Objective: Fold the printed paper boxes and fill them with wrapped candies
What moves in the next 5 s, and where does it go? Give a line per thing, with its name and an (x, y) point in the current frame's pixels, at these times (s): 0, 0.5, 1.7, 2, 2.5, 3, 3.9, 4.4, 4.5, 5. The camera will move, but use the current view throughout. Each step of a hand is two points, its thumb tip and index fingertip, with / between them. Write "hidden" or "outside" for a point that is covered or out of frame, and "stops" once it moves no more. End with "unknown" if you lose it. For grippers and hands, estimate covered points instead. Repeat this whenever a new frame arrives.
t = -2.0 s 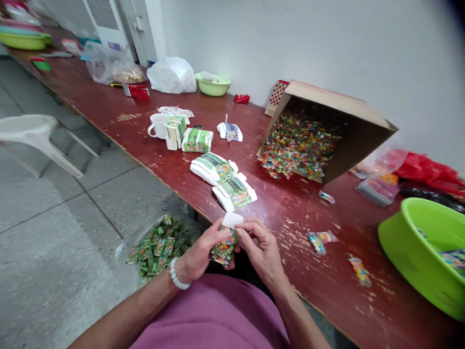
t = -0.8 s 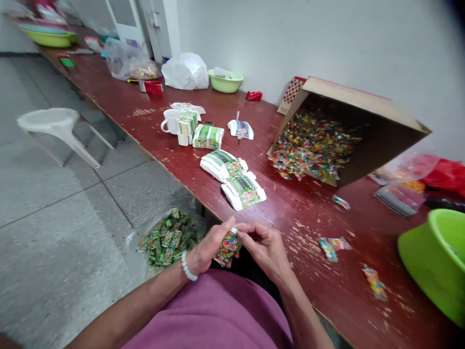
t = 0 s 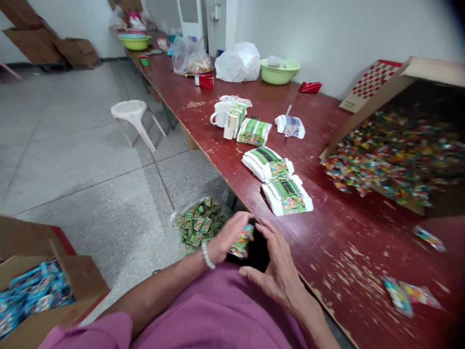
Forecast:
green printed paper box: (288, 195) (287, 191) (291, 240) (293, 249) (298, 250) (291, 248) (296, 248) (295, 256) (294, 256) (290, 250)
wrapped multicolored candy packet: (429, 238) (415, 226) (375, 210) stops
left hand: (247, 215)/(253, 219) (279, 200)/(281, 191) (320, 254)/(321, 253) (313, 267)/(331, 264) (324, 266)/(338, 270) (322, 271)/(319, 277) (331, 261)/(327, 277) (331, 273)/(322, 287) (330, 274)/(321, 284) (324, 274)/(314, 275)
right hand: (239, 267)/(254, 226) (405, 222)/(412, 220) (321, 220)/(313, 220) (321, 223)/(308, 220) (326, 232)/(330, 222) (307, 253)/(308, 257) (313, 249)/(315, 239) (320, 252)/(321, 261) (322, 256)/(324, 263) (317, 255)/(323, 244)

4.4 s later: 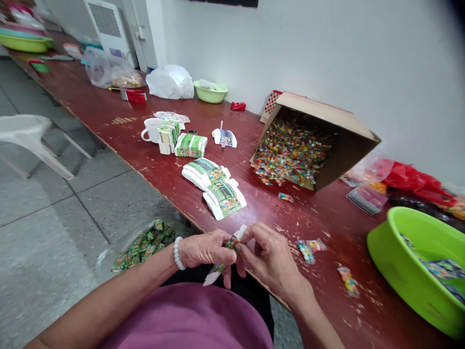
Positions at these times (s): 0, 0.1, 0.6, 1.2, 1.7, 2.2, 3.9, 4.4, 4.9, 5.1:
green printed paper box: (227, 255) (226, 255) (224, 251) (229, 239) (229, 235) (222, 247) (208, 257) (180, 272) (209, 233) (211, 238)
wrapped multicolored candy packet: (286, 197) (286, 197) (286, 197) (286, 197) (286, 197) (286, 197) (285, 195) (278, 197) (221, 220) (219, 230)
left hand: (237, 259)/(244, 274) (237, 260)/(244, 271) (243, 261)/(241, 266) (243, 244)/(240, 244) (231, 233)/(226, 212) (229, 232)/(232, 233) (217, 244)/(219, 240) (172, 272)/(184, 264) (210, 249)/(223, 230) (213, 255)/(226, 234)
right hand: (243, 244)/(244, 251) (245, 247)/(245, 252) (239, 247)/(244, 236) (242, 231)/(237, 233) (239, 231)/(242, 219) (235, 231)/(239, 221) (285, 192)/(285, 192) (278, 198)/(284, 198) (229, 221)/(230, 216) (223, 232)/(220, 227)

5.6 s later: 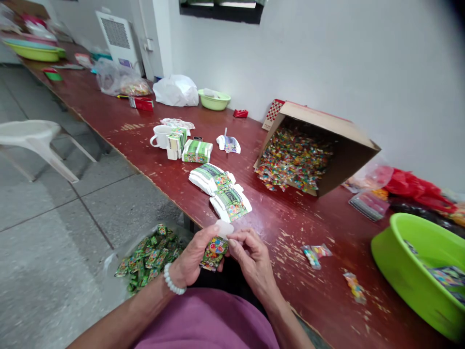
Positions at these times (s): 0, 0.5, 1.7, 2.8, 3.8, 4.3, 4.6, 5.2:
green printed paper box: (231, 204) (231, 204) (231, 204) (231, 204) (226, 258) (227, 249) (225, 255) (223, 261)
left hand: (221, 225)/(229, 238) (216, 223)/(231, 228) (214, 227)/(220, 226) (183, 223)/(181, 214) (222, 268)/(248, 271) (230, 262)/(243, 271) (231, 272)/(236, 282) (232, 272)/(240, 275)
right hand: (231, 242)/(226, 244) (228, 243)/(223, 244) (197, 272)/(210, 227) (240, 209)/(251, 205) (239, 232)/(234, 228) (234, 248)/(235, 231) (239, 249)/(237, 247) (239, 254)/(240, 255)

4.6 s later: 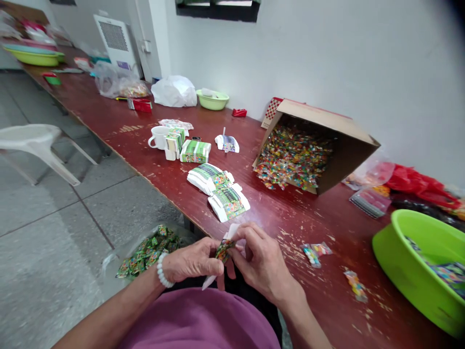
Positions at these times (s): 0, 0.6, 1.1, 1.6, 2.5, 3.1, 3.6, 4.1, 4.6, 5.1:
green printed paper box: (222, 255) (220, 261) (221, 255) (229, 239) (226, 250) (229, 243) (230, 249) (226, 251) (210, 243) (187, 262)
left hand: (225, 272)/(232, 282) (226, 271)/(236, 274) (236, 269)/(233, 271) (233, 239)/(226, 221) (232, 242)/(227, 233) (233, 232)/(233, 226) (235, 226)/(246, 233) (233, 227)/(243, 229) (217, 239)/(218, 239) (185, 266)/(190, 260)
right hand: (236, 248)/(233, 247) (235, 253)/(236, 254) (233, 252)/(236, 241) (238, 230)/(234, 229) (238, 230)/(235, 235) (244, 229)/(241, 233) (238, 234)/(240, 236) (236, 240)/(233, 243) (272, 183)/(273, 184) (267, 188)/(269, 190)

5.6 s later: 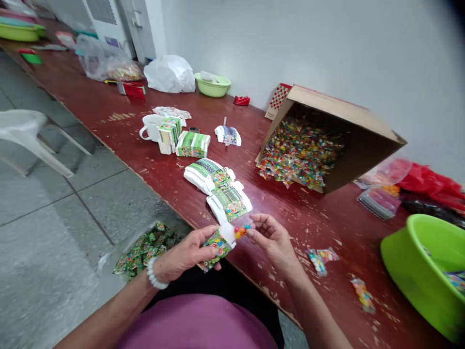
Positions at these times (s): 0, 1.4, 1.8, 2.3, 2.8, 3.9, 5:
green printed paper box: (217, 248) (216, 265) (214, 263) (216, 266) (214, 270) (210, 258) hidden
left hand: (225, 251)/(232, 237) (220, 235)/(232, 228) (217, 228)/(233, 229) (227, 241)/(236, 233) (223, 238)/(235, 235) (216, 234)/(225, 230) (159, 239)/(153, 233)
right hand: (248, 230)/(251, 220) (231, 247)/(231, 231) (230, 250)/(227, 252) (233, 250)/(227, 252) (230, 258)/(226, 263) (204, 282)/(217, 237) (241, 210)/(250, 206)

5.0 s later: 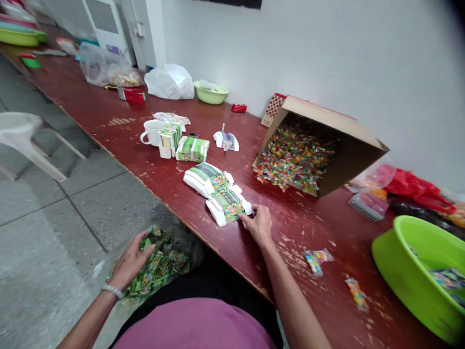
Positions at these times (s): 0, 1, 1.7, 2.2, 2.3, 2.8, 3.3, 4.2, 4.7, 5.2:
green printed paper box: (229, 206) (228, 282) (236, 280) (234, 251) (231, 248) (227, 267) (223, 277) (216, 277) (202, 263) hidden
left hand: (159, 242)/(153, 236) (217, 288)/(249, 275) (242, 292)/(251, 284) (234, 254)/(224, 226) (232, 252)/(220, 219) (231, 252)/(233, 247) (228, 241)/(236, 238) (225, 236)/(236, 240) (205, 257)/(204, 254) unknown
right hand: (240, 212)/(249, 209) (242, 237)/(239, 235) (249, 257)/(244, 227) (241, 238)/(233, 233) (241, 239)/(242, 220) (238, 245)/(240, 245) (238, 252)/(231, 250) (226, 262)/(222, 259) (279, 189)/(285, 182) (286, 189)/(287, 190)

